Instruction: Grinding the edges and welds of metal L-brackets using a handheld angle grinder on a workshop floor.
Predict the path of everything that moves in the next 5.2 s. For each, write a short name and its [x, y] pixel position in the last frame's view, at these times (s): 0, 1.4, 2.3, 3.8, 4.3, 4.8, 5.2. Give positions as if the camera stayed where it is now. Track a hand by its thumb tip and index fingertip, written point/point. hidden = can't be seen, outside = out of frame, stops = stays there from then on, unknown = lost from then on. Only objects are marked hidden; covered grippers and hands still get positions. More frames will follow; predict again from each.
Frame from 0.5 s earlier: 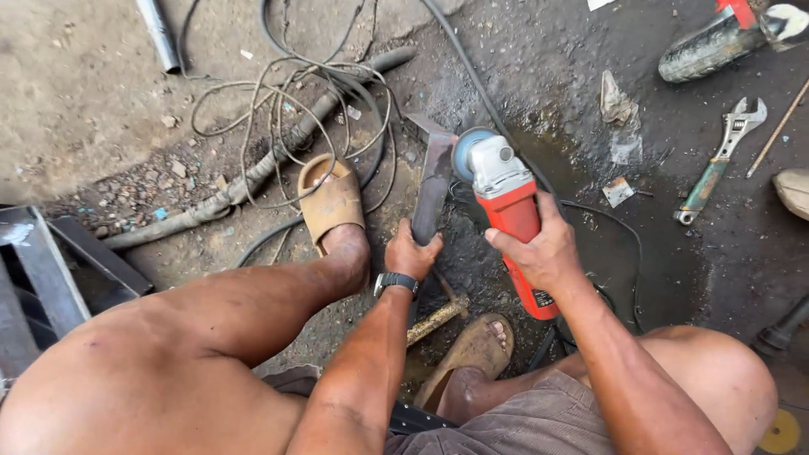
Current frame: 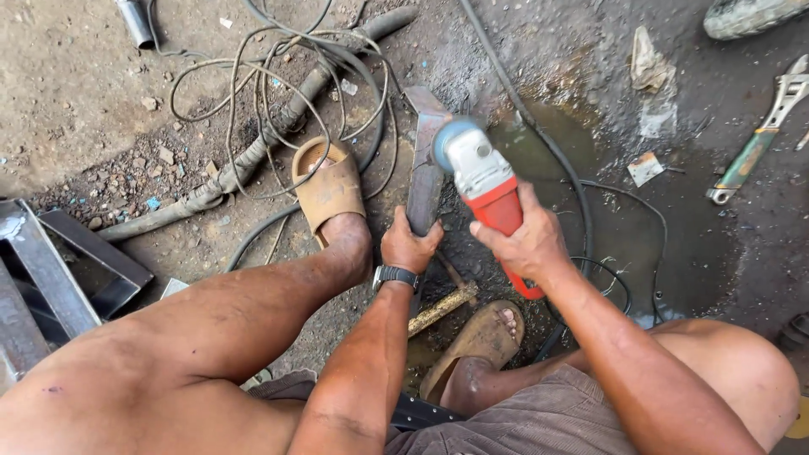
red angle grinder: [494, 205] [516, 125] [518, 123] [532, 106] [528, 114] [524, 113] [523, 125]
steel L-bracket: [425, 162] [406, 162] [406, 163] [411, 163] [412, 167] stops
left hand: [440, 226]/[413, 221] [422, 226]/[395, 220] [423, 228]/[397, 223] [425, 227]/[399, 224] [426, 229]/[401, 228] stops
right hand: [474, 232]/[501, 188] [507, 139]/[498, 120] [507, 151]/[501, 106] [516, 98]/[505, 85] [510, 114]/[500, 108] [506, 121]/[497, 101] [514, 151]/[520, 112]

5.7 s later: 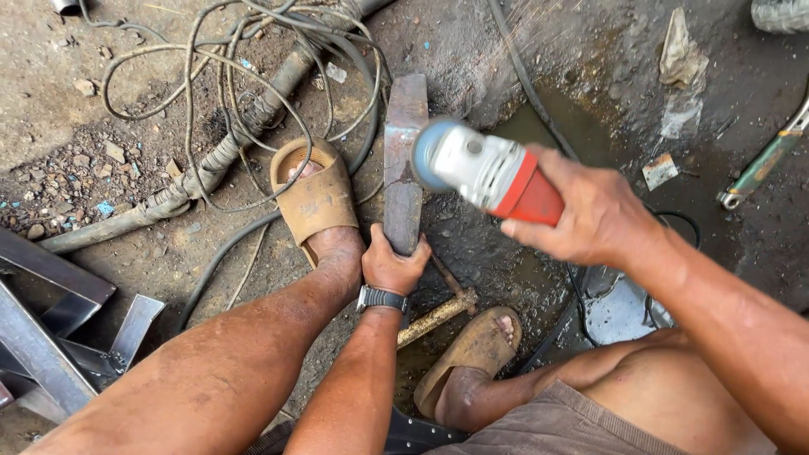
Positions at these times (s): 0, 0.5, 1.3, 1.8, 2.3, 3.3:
red angle grinder: [518, 186] [504, 195] [563, 98] [558, 88] [550, 82] [545, 96]
right hand: [518, 229]/[526, 147] [510, 231]/[523, 144] [538, 108]/[526, 96] [528, 100]/[524, 81] [517, 99]/[518, 83] [520, 109]/[513, 85]

